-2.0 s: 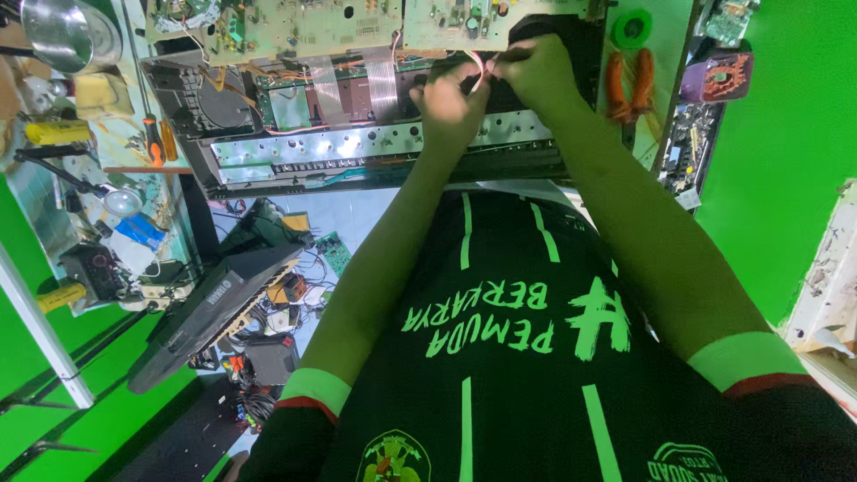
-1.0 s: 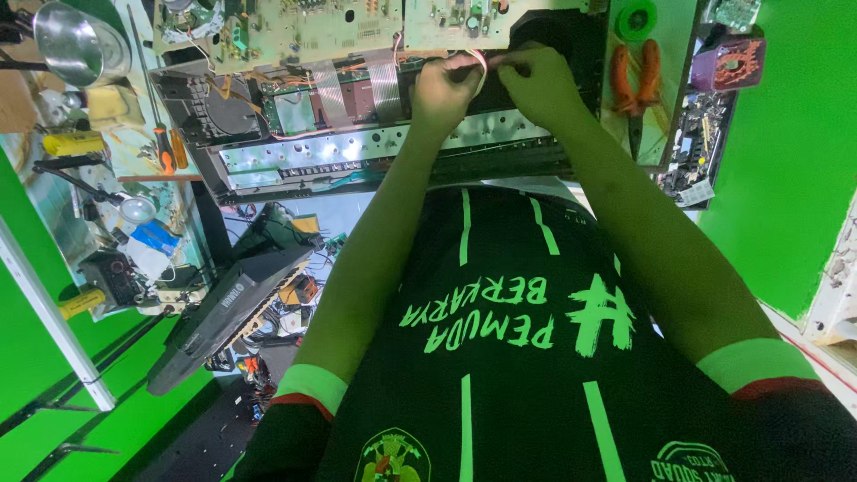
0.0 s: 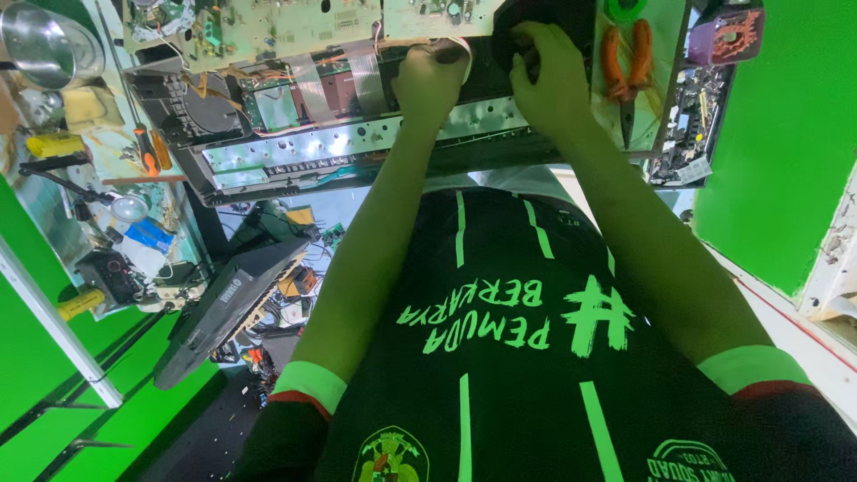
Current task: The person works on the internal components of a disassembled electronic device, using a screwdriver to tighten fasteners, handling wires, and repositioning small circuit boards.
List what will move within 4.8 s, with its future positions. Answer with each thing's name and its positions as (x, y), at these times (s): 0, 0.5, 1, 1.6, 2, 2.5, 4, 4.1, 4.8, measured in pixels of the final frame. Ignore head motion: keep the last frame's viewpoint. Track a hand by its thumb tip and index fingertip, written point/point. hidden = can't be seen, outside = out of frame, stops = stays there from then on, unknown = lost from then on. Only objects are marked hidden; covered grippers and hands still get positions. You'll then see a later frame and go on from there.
left hand: (476, 35)/(462, 39) (472, 37)/(456, 49) (476, 41)/(461, 45) (477, 37)/(457, 41) (473, 32)/(451, 38) (476, 35)/(456, 36) (449, 64)/(447, 60) (447, 88)/(444, 85) (390, 152)/(387, 138)
right hand: (516, 57)/(515, 27) (510, 56)/(515, 29) (512, 52)/(516, 30) (517, 53)/(519, 42) (515, 50)/(515, 42) (515, 51)/(516, 43) (515, 69)/(524, 67) (512, 83)/(520, 83) (453, 148)/(454, 131)

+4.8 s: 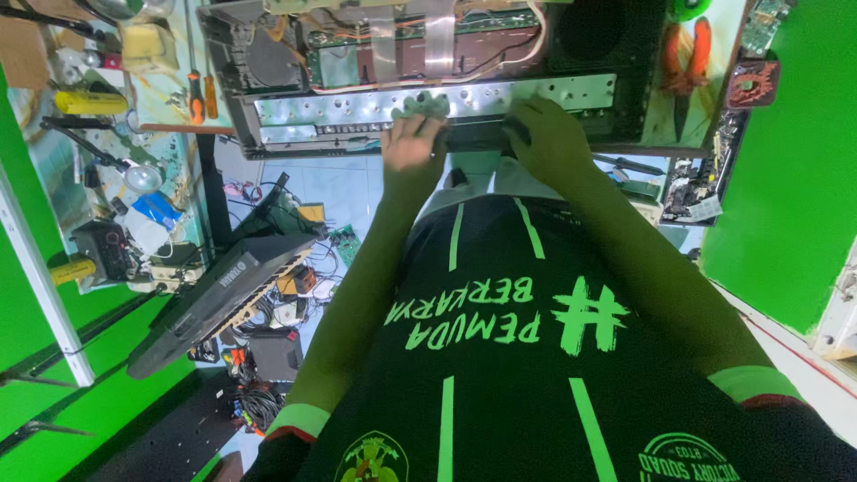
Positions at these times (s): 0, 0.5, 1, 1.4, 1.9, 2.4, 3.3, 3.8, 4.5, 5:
orange-handled screwdriver: hidden hidden (541, 157) (615, 162) (671, 49) (638, 33) (652, 17) (649, 10) (585, 14) (567, 5)
left hand: (446, 126)/(444, 113) (447, 132)/(450, 113) (480, 158)/(488, 134) (523, 114)/(521, 80) (536, 53)/(518, 44) (520, 60)/(515, 54) (525, 59)/(531, 28) (526, 56)/(534, 23) (526, 67)/(523, 32) (562, 21)/outside
right hand: (507, 131)/(510, 114) (491, 127)/(487, 110) (501, 164)/(504, 152) (543, 123)/(543, 105) (587, 27)/(590, 23) (564, 31)/(571, 33) (567, 24)/(571, 24) (564, 18)/(571, 18) (542, 29)/(545, 28) (541, 37)/(543, 35)

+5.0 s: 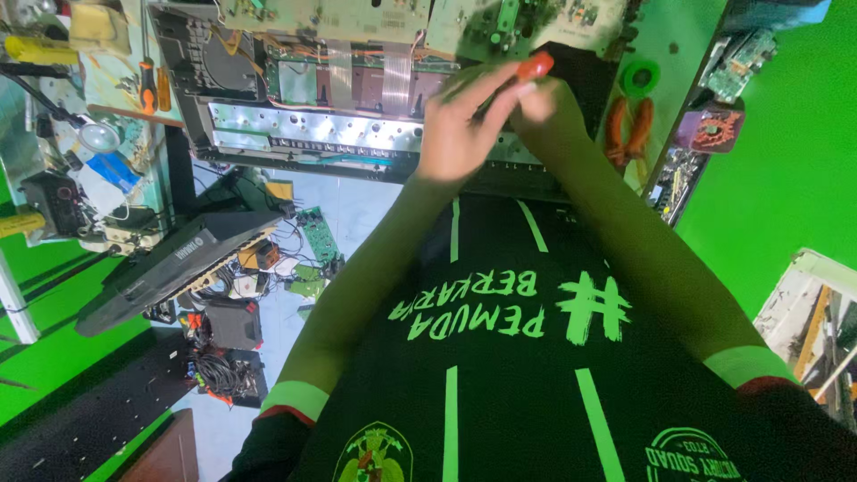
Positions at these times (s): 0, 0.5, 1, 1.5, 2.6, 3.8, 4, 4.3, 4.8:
orange-handled screwdriver: (528, 72) (518, 70) (524, 78) (535, 57) (523, 70) (525, 70) (524, 73) (530, 73) (416, 73)
left hand: (515, 96)/(516, 65) (508, 77)/(522, 58) (509, 99)/(514, 79) (514, 93)/(526, 58) (517, 86)/(521, 56) (513, 85)/(515, 63) (509, 86)/(511, 65) (510, 83)/(511, 59) (391, 71)/(408, 45)
right hand: (505, 90)/(507, 88) (535, 72)/(516, 34) (505, 100)/(506, 60) (511, 91)/(503, 64) (522, 90)/(498, 59) (522, 81)/(499, 60) (516, 71)/(495, 54) (513, 70)/(496, 50) (504, 122)/(499, 108)

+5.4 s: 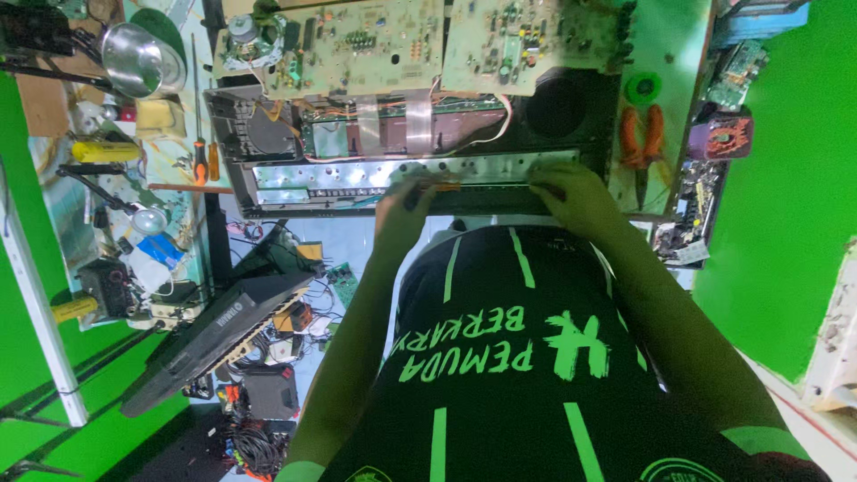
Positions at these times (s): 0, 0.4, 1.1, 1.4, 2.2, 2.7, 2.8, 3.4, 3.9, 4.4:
orange-handled screwdriver: (462, 186) (452, 202) (452, 202) hidden hidden hidden hidden hidden hidden hidden
left hand: (432, 190)/(428, 179) (424, 202)/(422, 200) (420, 186)/(420, 181) (418, 73)/(416, 56) outside outside outside (429, 127)/(439, 108) (441, 196)/(447, 183) (454, 162)/(457, 130)
right hand: (534, 191)/(532, 179) (525, 198)/(530, 194) (507, 189)/(512, 175) (510, 57)/(519, 42) outside outside outside (519, 99)/(519, 83) (515, 178)/(521, 168) (490, 135)/(492, 128)

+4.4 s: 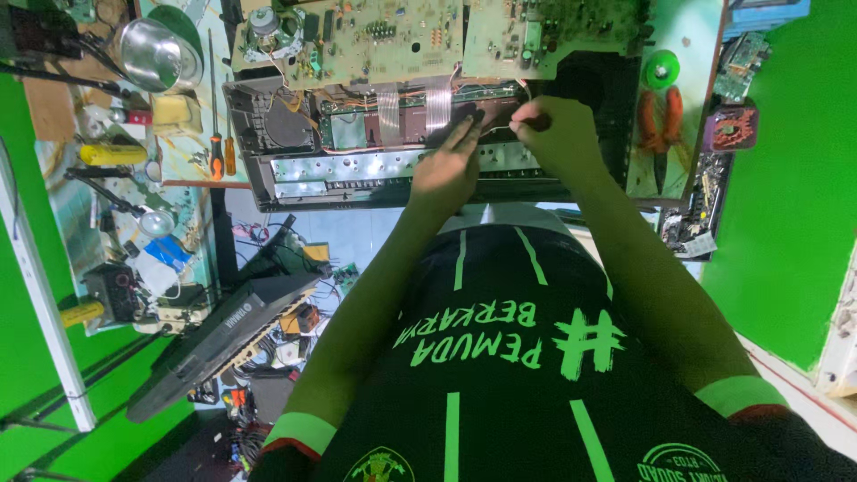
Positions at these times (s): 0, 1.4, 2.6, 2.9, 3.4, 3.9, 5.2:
left hand: (477, 152)/(480, 121) (472, 171)/(486, 132) (471, 168)/(487, 128) stops
right hand: (513, 125)/(516, 118) (504, 122)/(507, 114) (507, 128)/(500, 116) (509, 128)/(500, 114) (508, 129)/(503, 118) (512, 135)/(505, 122) (505, 130)/(497, 110)

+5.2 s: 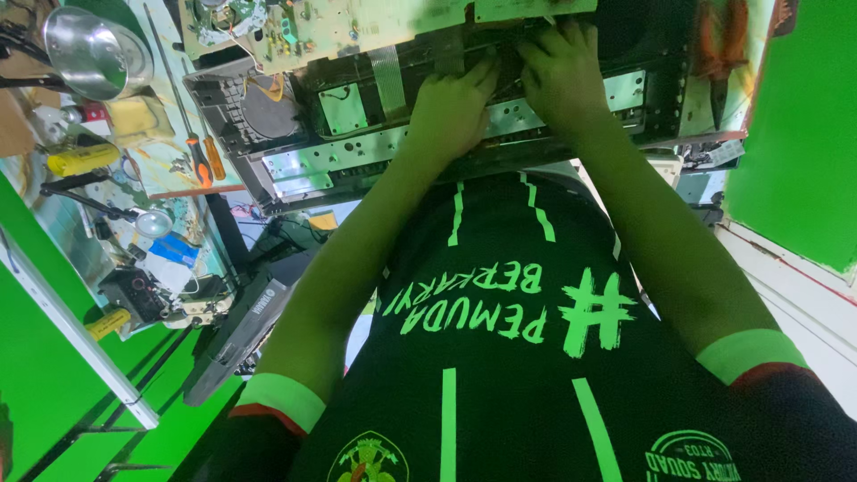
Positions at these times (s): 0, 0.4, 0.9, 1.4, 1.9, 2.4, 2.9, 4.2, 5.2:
orange-handled screwdriver: hidden hidden hidden hidden hidden hidden hidden (649, 77) (610, 12)
left hand: (486, 106)/(500, 52) (487, 105)/(500, 52) (488, 107)/(500, 54) (486, 105)/(499, 51) (485, 104)/(499, 56) (485, 108)/(498, 56) (497, 115)/(494, 99) (541, 119)/(548, 92) (518, 80)/(499, 42)
right hand: (525, 58)/(513, 35) (521, 62)/(515, 42) (523, 62)/(514, 38) (520, 55)/(516, 35) (521, 61)/(513, 41) (525, 62)/(520, 46) (564, 107)/(562, 97) (578, 104)/(580, 100) (538, 27)/(529, 25)

